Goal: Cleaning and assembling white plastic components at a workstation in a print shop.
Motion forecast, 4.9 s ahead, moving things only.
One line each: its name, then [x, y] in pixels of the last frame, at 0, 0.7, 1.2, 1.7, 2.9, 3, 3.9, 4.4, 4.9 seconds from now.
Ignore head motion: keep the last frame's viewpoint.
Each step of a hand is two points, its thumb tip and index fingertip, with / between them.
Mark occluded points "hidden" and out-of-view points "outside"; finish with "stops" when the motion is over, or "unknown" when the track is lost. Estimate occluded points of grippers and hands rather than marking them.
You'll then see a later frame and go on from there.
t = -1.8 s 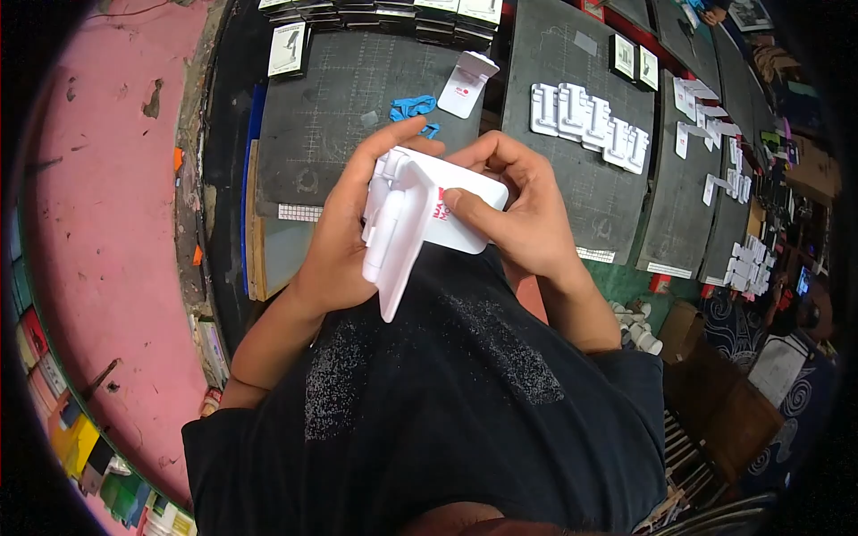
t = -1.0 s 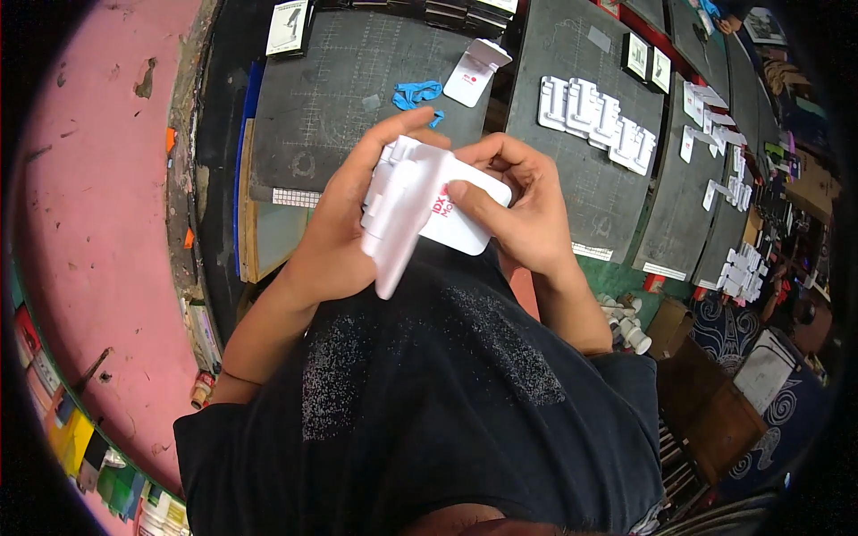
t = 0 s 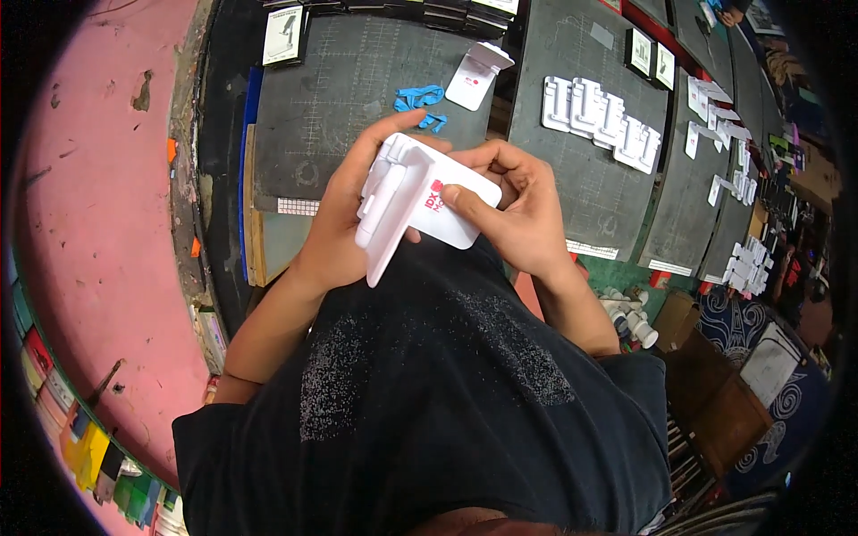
white folding phone stand with red logo: [413, 198] [412, 193] [442, 204] [429, 187] [484, 221] [496, 218] [434, 169] [358, 189] [362, 177]
small blue cloth: [420, 100] [420, 100] [420, 100] [420, 100] [420, 100] [420, 100] [420, 100] [420, 100] [402, 100]
left hand: [435, 218]/[415, 115] [409, 191]/[405, 113] [423, 219]/[434, 129] [417, 220]/[420, 131] [434, 229]/[426, 112] [438, 227]/[430, 114] [420, 202]/[398, 108] [372, 216]/[352, 164] [354, 195]/[354, 158]
right hand: [442, 192]/[444, 168] [445, 209]/[447, 153] [466, 227]/[470, 169] [465, 226]/[467, 176] [506, 260]/[505, 232] [497, 248]/[499, 221] [485, 241]/[449, 203] [402, 210]/[382, 194] [423, 119]/[409, 97]

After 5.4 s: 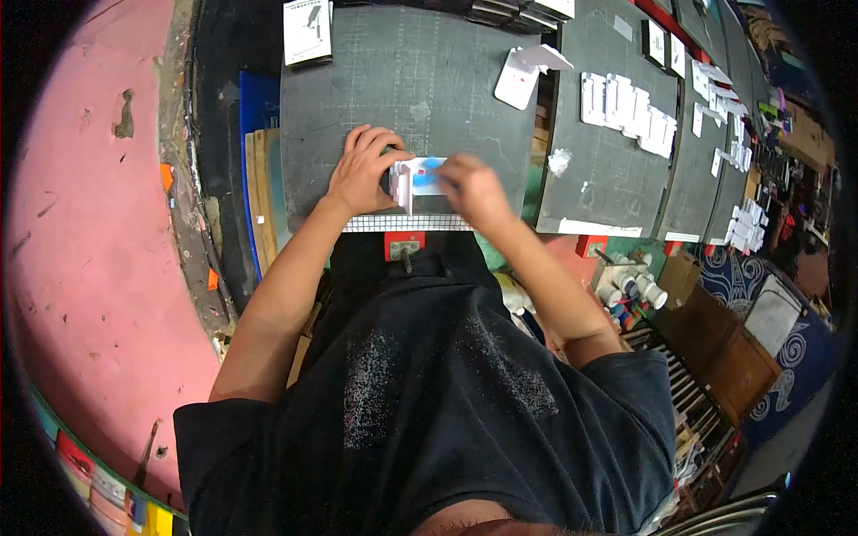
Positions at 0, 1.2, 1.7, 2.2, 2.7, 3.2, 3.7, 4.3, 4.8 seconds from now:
small blue cloth: [429, 173] [424, 179] [420, 169] [428, 176] [418, 193] [418, 186] stops
right hand: [441, 175]/[438, 164] [429, 176]/[425, 173] [428, 176]/[424, 170] [434, 179]/[433, 163] [425, 186]/[421, 178] [427, 183]/[422, 172] stops

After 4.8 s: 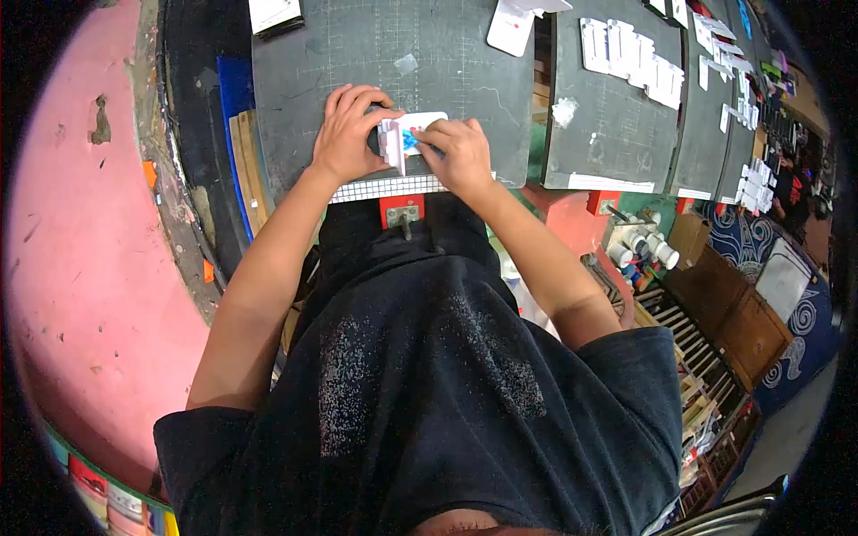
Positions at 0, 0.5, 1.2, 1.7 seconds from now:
small blue cloth: [409, 139] [413, 128] [412, 121] [416, 121]

